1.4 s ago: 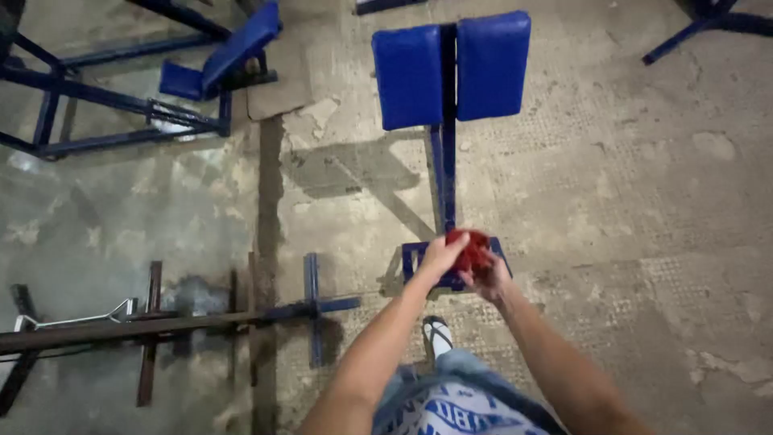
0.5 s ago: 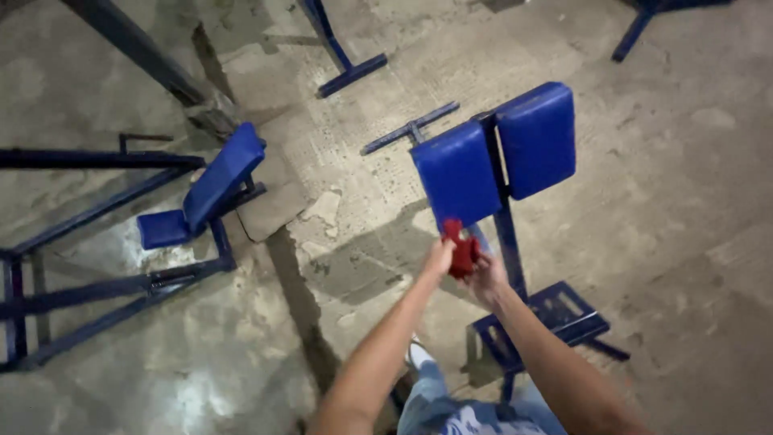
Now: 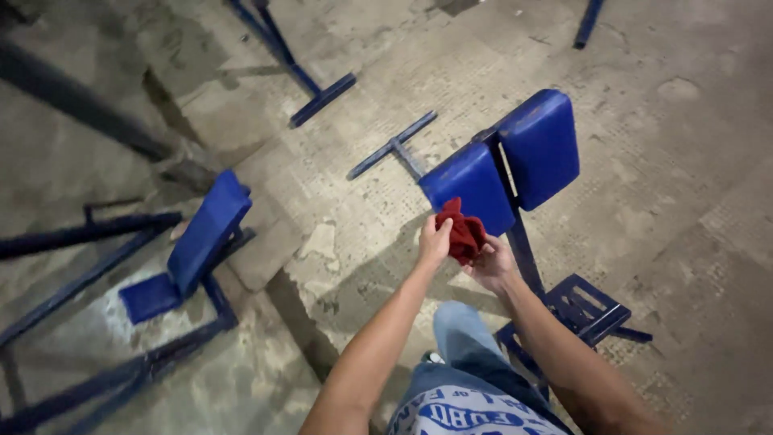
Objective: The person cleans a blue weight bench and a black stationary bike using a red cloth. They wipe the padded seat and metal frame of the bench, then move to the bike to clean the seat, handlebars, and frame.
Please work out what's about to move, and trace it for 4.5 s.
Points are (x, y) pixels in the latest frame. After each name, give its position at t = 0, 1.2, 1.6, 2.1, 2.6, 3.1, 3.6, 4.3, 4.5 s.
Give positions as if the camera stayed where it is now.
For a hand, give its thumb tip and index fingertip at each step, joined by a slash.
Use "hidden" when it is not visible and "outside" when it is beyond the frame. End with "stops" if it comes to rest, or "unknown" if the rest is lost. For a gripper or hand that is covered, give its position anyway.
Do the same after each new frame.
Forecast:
red cloth: (463, 232) (450, 123) (472, 99) (470, 65) (444, 54) (474, 102) (490, 124) (524, 121) (513, 126)
left hand: (451, 220)/(445, 217) (456, 110)/(457, 108) (480, 80)/(487, 78) (471, 27)/(482, 43) (463, 37)/(460, 51) (492, 89)/(496, 98) (480, 120)/(493, 111) (516, 124)/(520, 122) (503, 130)/(509, 126)
right hand: (484, 232)/(466, 232) (459, 128)/(458, 121) (485, 112)/(484, 110) (473, 100)/(477, 98) (438, 75)/(449, 75) (464, 117)/(477, 120) (471, 135)/(481, 140) (482, 130)/(491, 133) (491, 128)/(500, 133)

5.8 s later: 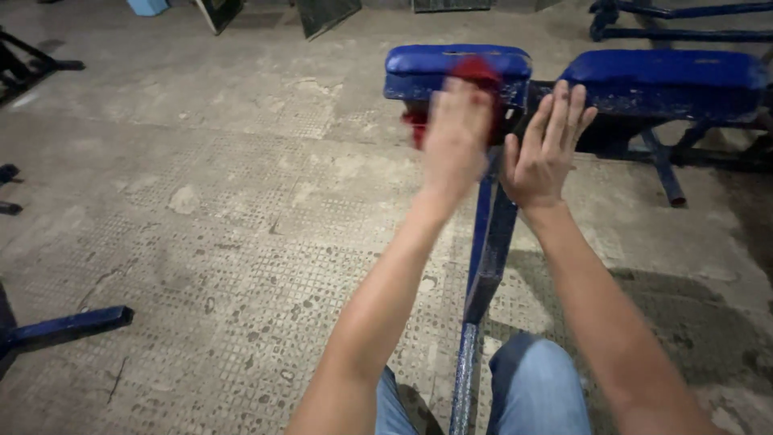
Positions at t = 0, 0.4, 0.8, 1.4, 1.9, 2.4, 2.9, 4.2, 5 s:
red cloth: (469, 82) (484, 89) (465, 84) (463, 96) (522, 82) (546, 88) (553, 90) (590, 95) (582, 118)
left hand: (461, 126)/(463, 85) (480, 128)/(478, 84) (448, 120)/(455, 81) (462, 118)/(460, 78) (495, 129)/(519, 95) (507, 135)/(536, 98) (540, 126)/(550, 72) (575, 122)/(559, 72) (564, 124)/(572, 68)
right hand: (512, 133)/(551, 93) (517, 134)/(550, 95) (520, 138)/(543, 96) (526, 140)/(547, 100) (534, 141)/(545, 103) (539, 140)/(548, 104) (562, 148)/(585, 96) (604, 132)/(617, 99) (608, 126)/(607, 84)

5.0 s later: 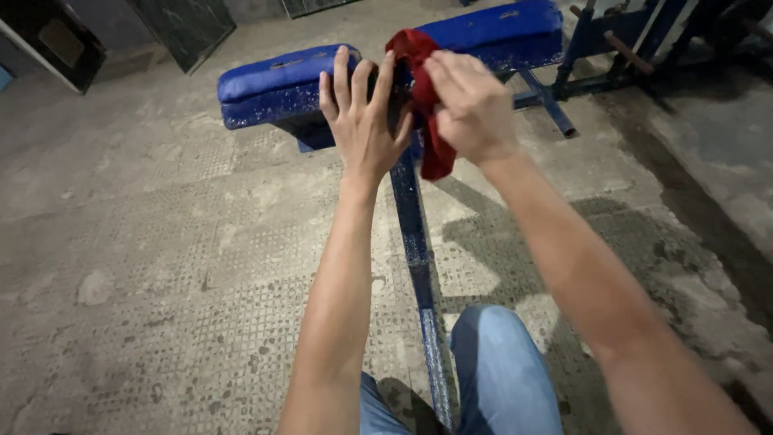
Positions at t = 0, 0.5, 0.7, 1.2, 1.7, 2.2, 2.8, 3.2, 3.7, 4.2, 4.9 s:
red cloth: (425, 97) (497, 70) (448, 83) (468, 79) (418, 90) (449, 79) (437, 82) (420, 111) (399, 178) (402, 205) (413, 232)
left hand: (411, 107)/(391, 52) (412, 98)/(392, 52) (410, 102)/(393, 56) (410, 96)/(389, 56) (409, 97)/(389, 56) (413, 98)/(390, 59) (413, 96)/(388, 56) (408, 131)/(396, 79) (393, 161)/(389, 149) (361, 157)/(365, 152) (406, 201)/(402, 175)
right hand: (452, 97)/(433, 58) (517, 83)/(511, 49) (486, 86)/(474, 52) (504, 79)/(496, 43) (457, 84)/(439, 55) (486, 82)/(473, 47) (463, 92)/(450, 56) (425, 118)/(418, 84) (410, 167)/(401, 157) (443, 183)/(412, 175) (450, 219)/(423, 217)

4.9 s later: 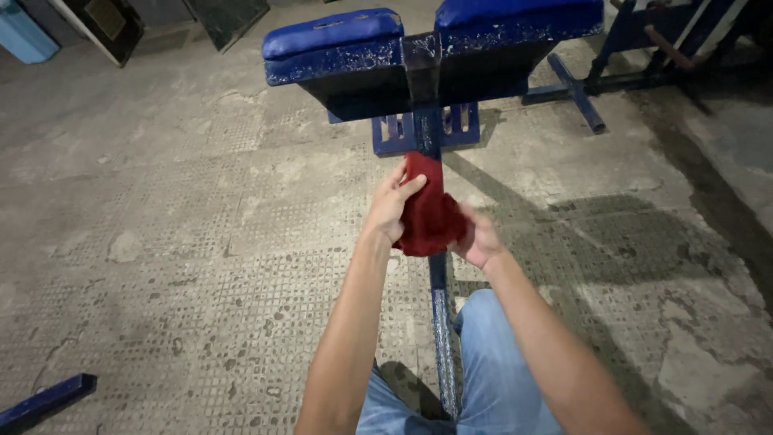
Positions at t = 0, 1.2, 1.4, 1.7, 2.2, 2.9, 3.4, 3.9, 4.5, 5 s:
red cloth: (428, 210) (438, 218) (432, 217) (427, 212) (438, 218) (438, 212) (442, 209) (430, 218) (448, 215) (426, 159)
left hand: (423, 178)/(422, 154) (417, 193)/(416, 193) (413, 186)/(410, 174) (411, 183)/(405, 187) (431, 192)/(424, 175) (381, 183)/(379, 169) (382, 182)/(376, 179) (370, 177)/(368, 193) (444, 200)/(435, 186) (446, 176)/(432, 151)
right hand: (464, 201)/(439, 198) (485, 189)/(468, 207) (498, 187)/(480, 223) (487, 194)/(447, 214) (461, 210)/(437, 201) (482, 196)/(476, 182) (493, 197)/(494, 186) (490, 209)/(490, 214) (462, 177)/(442, 186) (457, 205)/(451, 190)

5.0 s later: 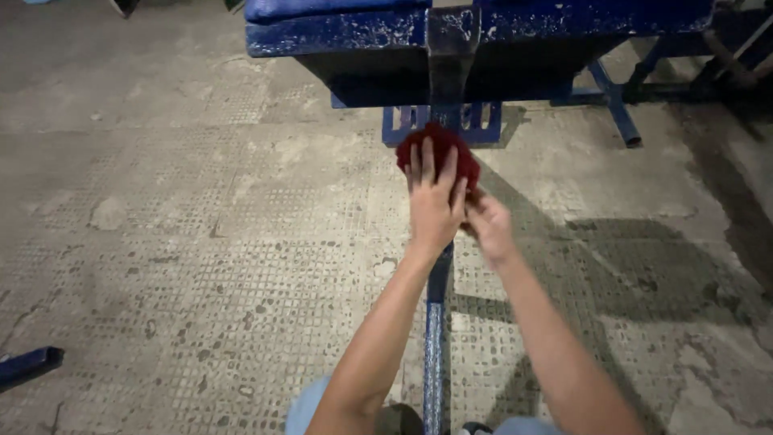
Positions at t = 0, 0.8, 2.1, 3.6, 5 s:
red cloth: (438, 157) (434, 118) (428, 234) (424, 193) (440, 239)
left hand: (458, 179)/(446, 149) (462, 152)/(460, 113) (446, 251)/(440, 223) (440, 205)/(432, 173) (434, 254)/(426, 221)
right hand: (466, 210)/(461, 192) (466, 222)/(460, 221) (463, 253)/(455, 249) (470, 234)/(441, 219) (454, 237)/(444, 233)

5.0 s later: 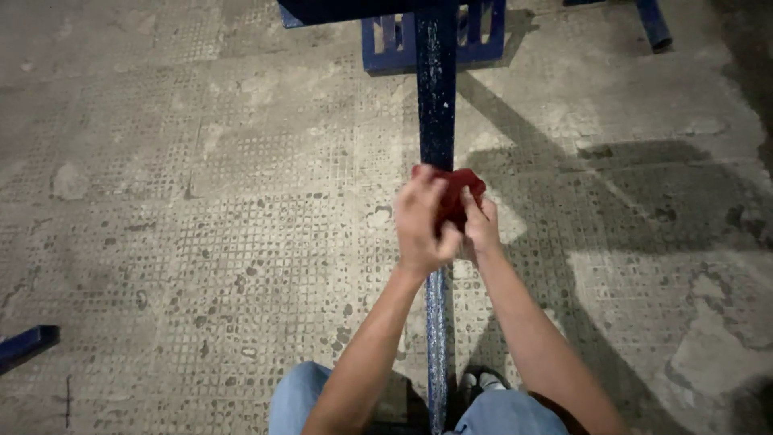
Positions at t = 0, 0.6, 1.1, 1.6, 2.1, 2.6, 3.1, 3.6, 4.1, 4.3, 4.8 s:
red cloth: (453, 196) (451, 93) (458, 206) (455, 213) (457, 233) (446, 240) (449, 222) (450, 228) (446, 245) (440, 245) (443, 250)
left hand: (447, 218)/(437, 181) (428, 185)/(420, 166) (428, 187)/(421, 169) (436, 185)/(429, 166) (453, 209)/(433, 174) (438, 240)/(430, 236) (434, 225)/(421, 203) (437, 220)/(428, 200) (435, 245)/(437, 231) (428, 247)/(415, 237) (442, 255)/(442, 248)
right hand: (467, 190)/(455, 185) (473, 63)/(462, 56) (462, 183)/(455, 185) (455, 215)/(457, 202) (453, 241)/(454, 229) (449, 238)/(455, 231) (448, 231)/(459, 214) (446, 235)/(451, 221) (453, 246)/(455, 238) (452, 251)/(449, 242) (452, 259)/(451, 256)

